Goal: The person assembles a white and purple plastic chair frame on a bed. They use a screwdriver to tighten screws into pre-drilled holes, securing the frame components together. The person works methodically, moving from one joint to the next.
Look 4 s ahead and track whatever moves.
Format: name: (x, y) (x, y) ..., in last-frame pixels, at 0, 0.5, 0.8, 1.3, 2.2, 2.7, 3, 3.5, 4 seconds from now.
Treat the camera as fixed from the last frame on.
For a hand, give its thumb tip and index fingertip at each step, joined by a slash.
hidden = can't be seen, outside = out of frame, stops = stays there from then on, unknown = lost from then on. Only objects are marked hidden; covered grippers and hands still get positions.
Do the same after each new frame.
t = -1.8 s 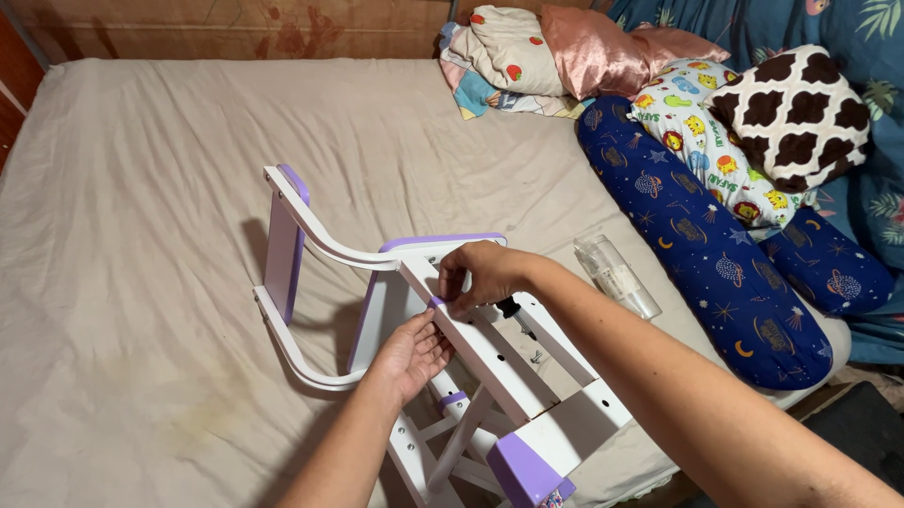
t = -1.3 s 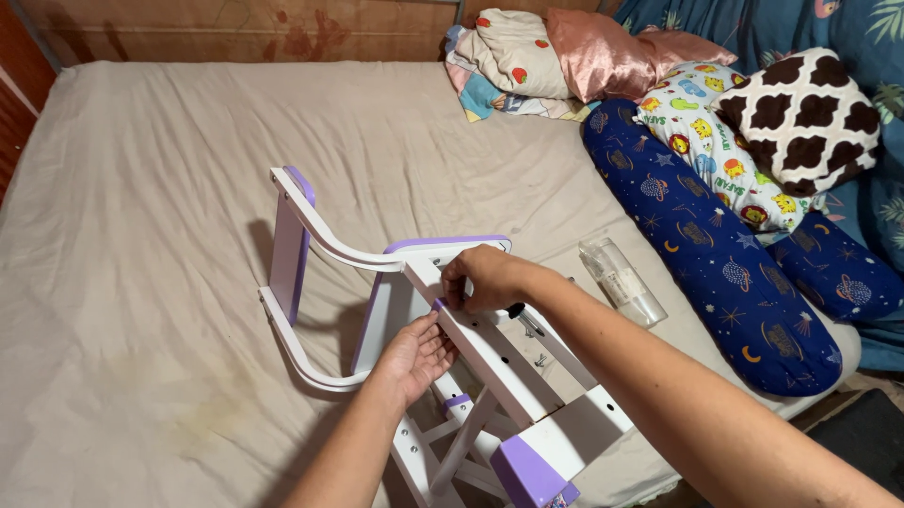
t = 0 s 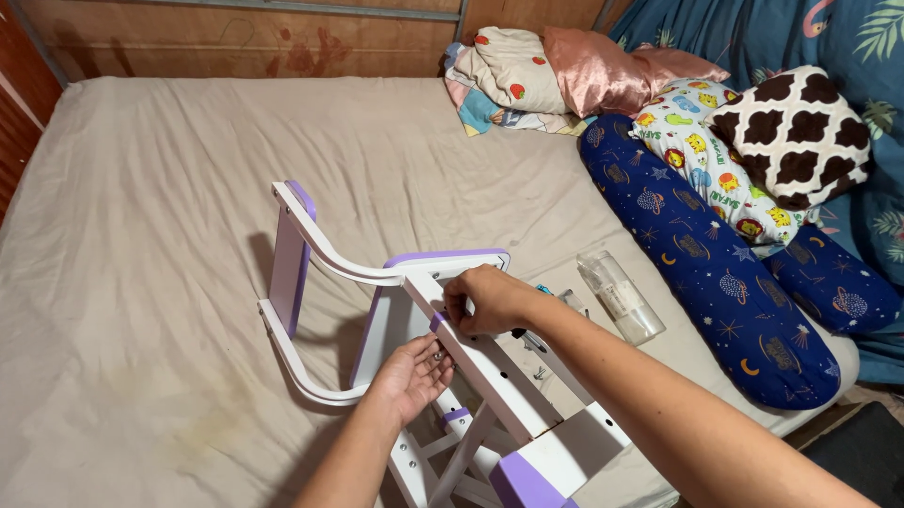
black and teal screwdriver: (518, 333) (521, 319) (541, 329) (619, 361) (632, 429) (633, 404) (636, 389) (621, 428) (598, 449)
silver bolt: hidden (462, 300) (471, 291) (557, 313) (585, 348) (596, 361) (596, 350) (592, 310) (594, 307)
small silver nut: (436, 357) (413, 374) (423, 327) hidden hidden hidden hidden (587, 390) (566, 413)
left hand: (431, 334)/(440, 342) (418, 340)/(431, 343) (413, 303)/(443, 301) (525, 322)/(541, 312) (595, 327)/(596, 328) (612, 341)/(601, 334) (596, 355)/(584, 342) (590, 319)/(586, 306) (503, 305)/(506, 296)
right hand: (465, 327)/(459, 320) (466, 303)/(458, 296) (486, 292)/(483, 290) (568, 321)/(560, 316) (608, 394)/(606, 394) (612, 364)/(601, 366) (603, 352)/(597, 352) (592, 393)/(588, 391) (578, 416)/(574, 414)

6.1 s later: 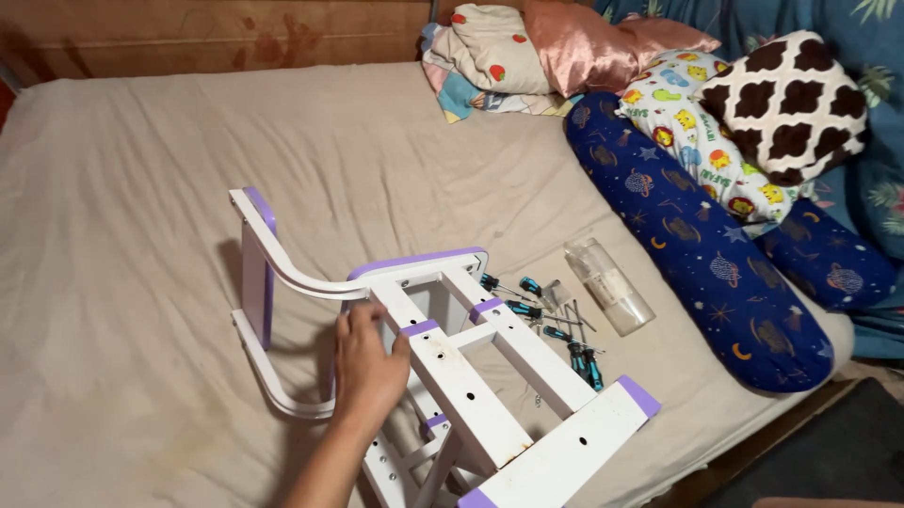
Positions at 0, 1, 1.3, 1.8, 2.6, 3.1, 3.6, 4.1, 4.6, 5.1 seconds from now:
white and purple chair: (431, 360) (429, 371) (424, 367) (417, 371) (417, 400) (431, 409) (423, 414) (429, 402) (427, 401) (422, 415)
black and teal screwdriver: hidden hidden (581, 371) (567, 375) (557, 399) (570, 395) (512, 339) (494, 330) hidden hidden
left hand: (404, 335)/(383, 312) (487, 319)/(453, 312) (495, 320)/(452, 307) (486, 336)/(439, 318) (384, 407)/(371, 413) (408, 419)/(385, 421) (449, 354)/(434, 357) (465, 364)/(472, 365) (475, 346)/(471, 370) (449, 339)/(466, 365)
right hand: (855, 205)/(829, 210) (674, 240)/(662, 237) (515, 364)/(535, 353) (493, 387)/(528, 370) (482, 417)/(485, 399) (517, 366)/(516, 369) (526, 331)/(517, 305) (494, 344)/(489, 323) (476, 351)/(504, 351) (473, 358)/(486, 361)

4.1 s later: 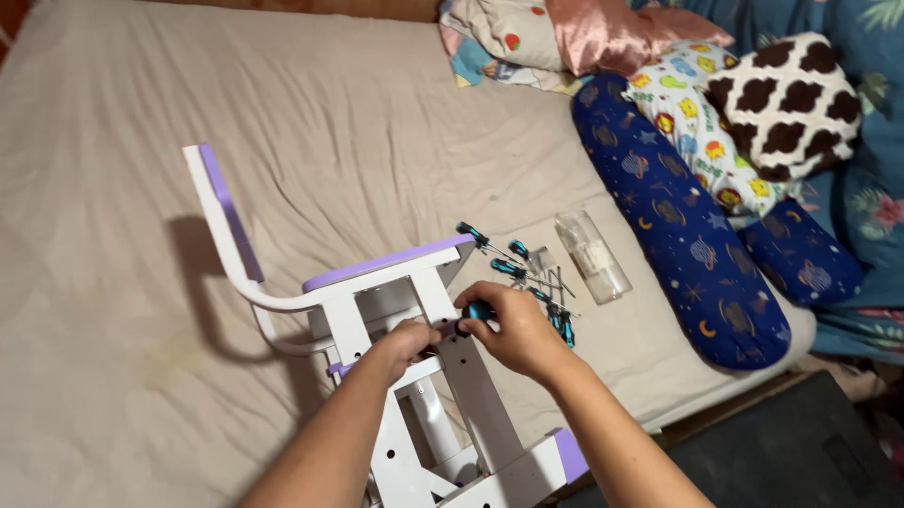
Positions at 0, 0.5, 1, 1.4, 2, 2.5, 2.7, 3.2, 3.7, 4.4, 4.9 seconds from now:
black and teal screwdriver: (470, 315) hidden hidden hidden hidden hidden hidden hidden hidden (464, 331) (468, 337)
left hand: (442, 335)/(448, 337) (453, 321)/(447, 343) (429, 310)/(442, 337) (428, 312)/(435, 344) (436, 311)/(435, 350) (433, 364)/(434, 356) (436, 334)/(431, 351) (430, 309)/(433, 344) (426, 314)/(440, 351) (426, 301)/(428, 341) (428, 307)/(437, 343)
right hand: (468, 328)/(467, 307) (450, 331)/(478, 334) (447, 336)/(459, 341) (463, 337)/(465, 332) (452, 337)/(452, 325) (452, 351)/(462, 357) (450, 349)/(463, 358) (443, 338)/(461, 339) (464, 337)/(459, 340) (446, 345)/(455, 349) (455, 344)/(468, 348)

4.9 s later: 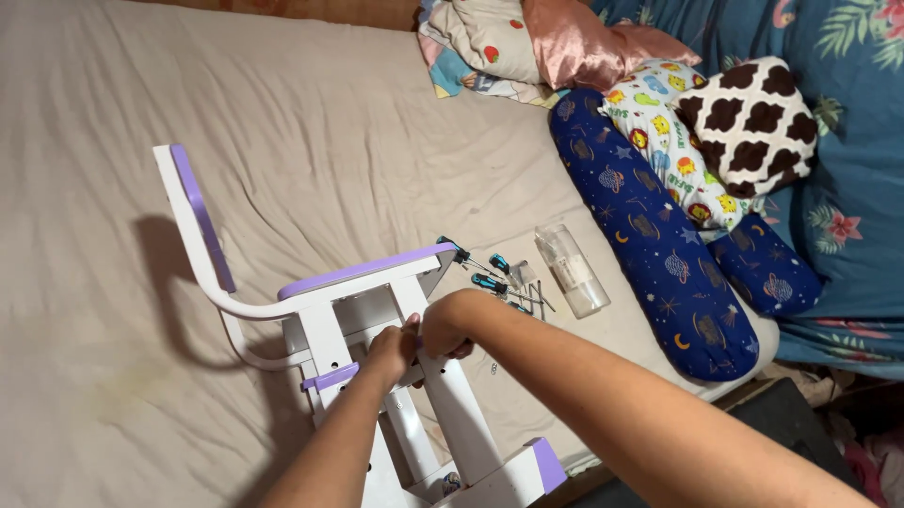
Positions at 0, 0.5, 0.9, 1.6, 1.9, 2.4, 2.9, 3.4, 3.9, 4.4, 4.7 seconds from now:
black and teal screwdriver: (457, 346) (460, 352) (463, 356) (453, 357) (449, 357) (441, 358) (432, 339) (451, 326) (441, 321) (446, 330) (447, 319)
left hand: (413, 313)/(422, 350) (417, 325)/(419, 353) (425, 324)/(418, 356) (425, 317)/(410, 353) (413, 330)/(416, 353) (428, 327)/(416, 354) (413, 344)/(392, 306) (427, 342)/(435, 328) (426, 341)/(427, 330) (402, 323)/(420, 335) (414, 330)/(421, 340)
right hand: (442, 352)/(457, 356) (428, 348)/(425, 346) (435, 364)/(443, 374) (450, 359)/(443, 348) (424, 359)/(442, 346) (463, 299)/(451, 322) (430, 271)/(421, 299) (477, 272)/(462, 289) (442, 268)/(438, 307) (448, 284)/(437, 323) (443, 279)/(436, 321)

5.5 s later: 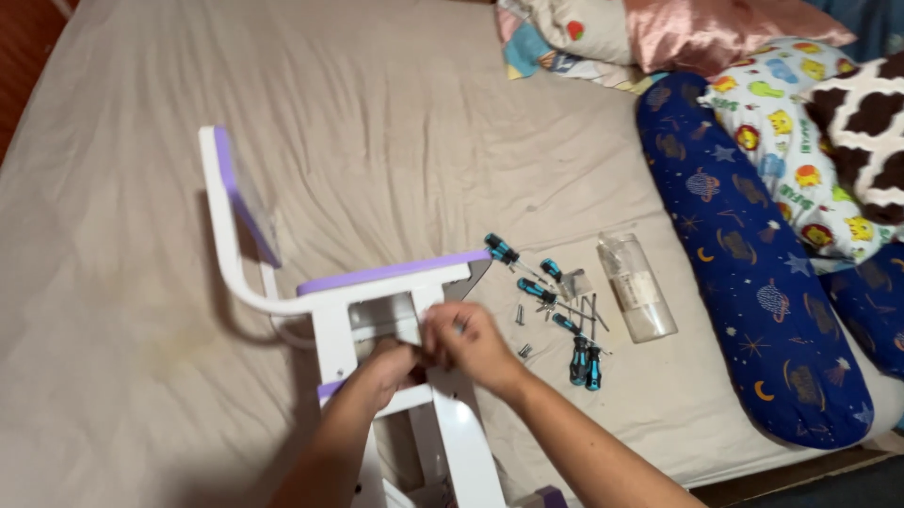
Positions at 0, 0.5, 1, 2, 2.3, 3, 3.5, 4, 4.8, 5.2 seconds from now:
black and teal screwdriver: (453, 334) (458, 359) (467, 358) (465, 357) (458, 347) (462, 372) (435, 382) (468, 379) (482, 372) hidden
left hand: (432, 351)/(437, 349) (434, 353)/(439, 355) (444, 350)/(441, 359) (443, 357)/(443, 356) (442, 351)/(445, 349) (440, 353)/(447, 352) (433, 348)/(441, 353) (442, 345)/(447, 353) (435, 325)/(438, 352) (435, 328)/(441, 356)
right hand: (433, 320)/(433, 344) (466, 313)/(458, 333) (486, 317)/(456, 354) (457, 318)/(454, 353) (432, 329)/(458, 357) (492, 330)/(485, 338) (405, 361)/(429, 383) (472, 336)/(470, 349) (458, 376)/(462, 383) (466, 387)/(472, 390)

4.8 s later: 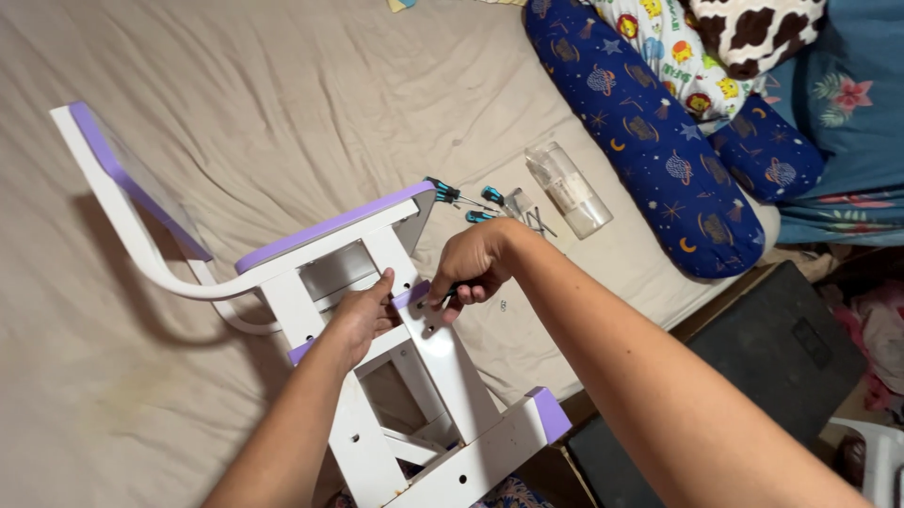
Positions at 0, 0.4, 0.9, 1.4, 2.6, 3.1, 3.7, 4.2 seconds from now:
right hand: (431, 304)/(436, 310) (440, 315)/(446, 316) (431, 316)/(446, 323) (447, 318)/(457, 315) (429, 295)/(417, 319) (428, 298)/(433, 322) (417, 313)/(428, 327) (442, 325)/(445, 319)

